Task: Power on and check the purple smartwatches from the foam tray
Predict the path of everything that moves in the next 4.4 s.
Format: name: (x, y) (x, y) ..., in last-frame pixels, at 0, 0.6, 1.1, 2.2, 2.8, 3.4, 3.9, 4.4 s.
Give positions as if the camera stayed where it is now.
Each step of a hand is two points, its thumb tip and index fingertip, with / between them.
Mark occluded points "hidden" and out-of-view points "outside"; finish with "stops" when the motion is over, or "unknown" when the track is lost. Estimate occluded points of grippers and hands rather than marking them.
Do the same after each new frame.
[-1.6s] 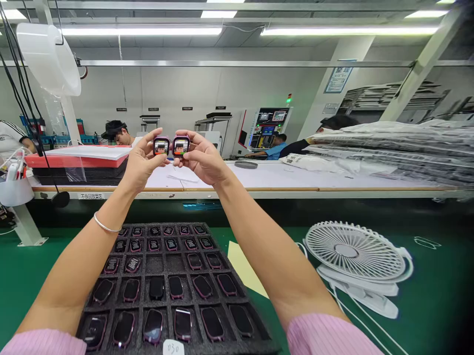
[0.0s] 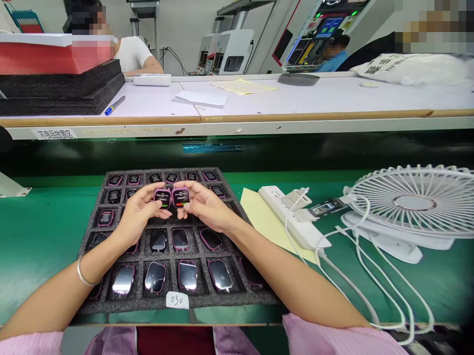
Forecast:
purple smartwatch: (163, 198) (156, 197) (161, 197) (143, 196) (156, 213) (155, 215) (155, 215) hidden
purple smartwatch: (181, 197) (182, 199) (181, 196) (171, 205) (177, 213) stops
purple smartwatch: hidden hidden hidden hidden hidden (209, 211) (150, 175) (157, 193)
purple smartwatch: (225, 210) (225, 210) (225, 210) (225, 210) (225, 210) (223, 212) (193, 195) (171, 195)
left hand: (165, 201)/(164, 185) (159, 200)/(157, 185) (164, 204)/(161, 184) (148, 209)/(146, 191) (159, 221)/(159, 202) (215, 220)/(207, 211) (165, 176)/(157, 179) (163, 199)/(164, 187)
right hand: (180, 207)/(174, 187) (184, 193)/(176, 189) (182, 207)/(177, 188) (170, 218)/(164, 196) (179, 220)/(173, 197) (221, 211)/(225, 209) (188, 190)/(184, 187) (175, 201)/(169, 187)

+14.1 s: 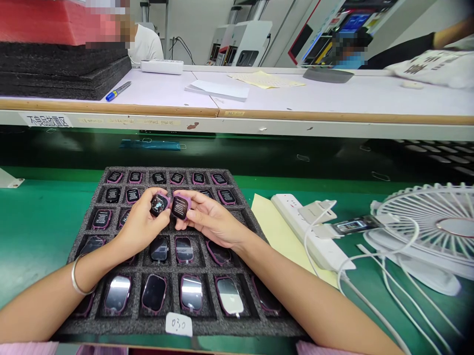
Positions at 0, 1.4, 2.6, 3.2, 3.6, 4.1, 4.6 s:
purple smartwatch: (159, 204) (156, 201) (168, 203) (168, 203) (169, 208) stops
purple smartwatch: (180, 207) (181, 206) (188, 203) stops
left hand: (167, 210)/(167, 196) (169, 206)/(163, 192) (170, 208)/(168, 194) (174, 208)/(169, 193) (172, 200)/(170, 196) (171, 211)/(171, 197) (170, 206)/(170, 197)
right hand: (187, 213)/(175, 194) (187, 213)/(175, 194) (186, 204)/(182, 193) (186, 208)/(180, 189) (185, 206)/(182, 195) (186, 205)/(183, 196) (186, 209)/(182, 196)

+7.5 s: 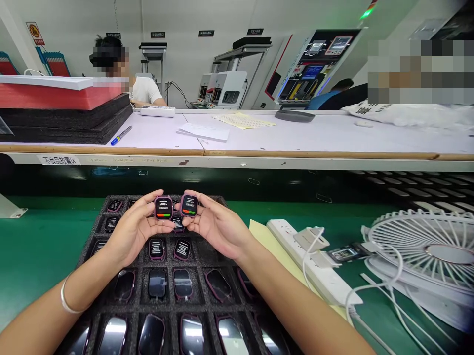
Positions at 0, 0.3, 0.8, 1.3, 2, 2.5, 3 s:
left hand: (159, 202)/(163, 192) (166, 212)/(162, 188) (168, 219)/(161, 191) stops
right hand: (196, 193)/(185, 192) (189, 211)/(185, 194) (188, 220)/(182, 193) (188, 221)/(182, 195) (189, 225)/(182, 196) (188, 224)/(180, 196) (184, 223)/(180, 198)

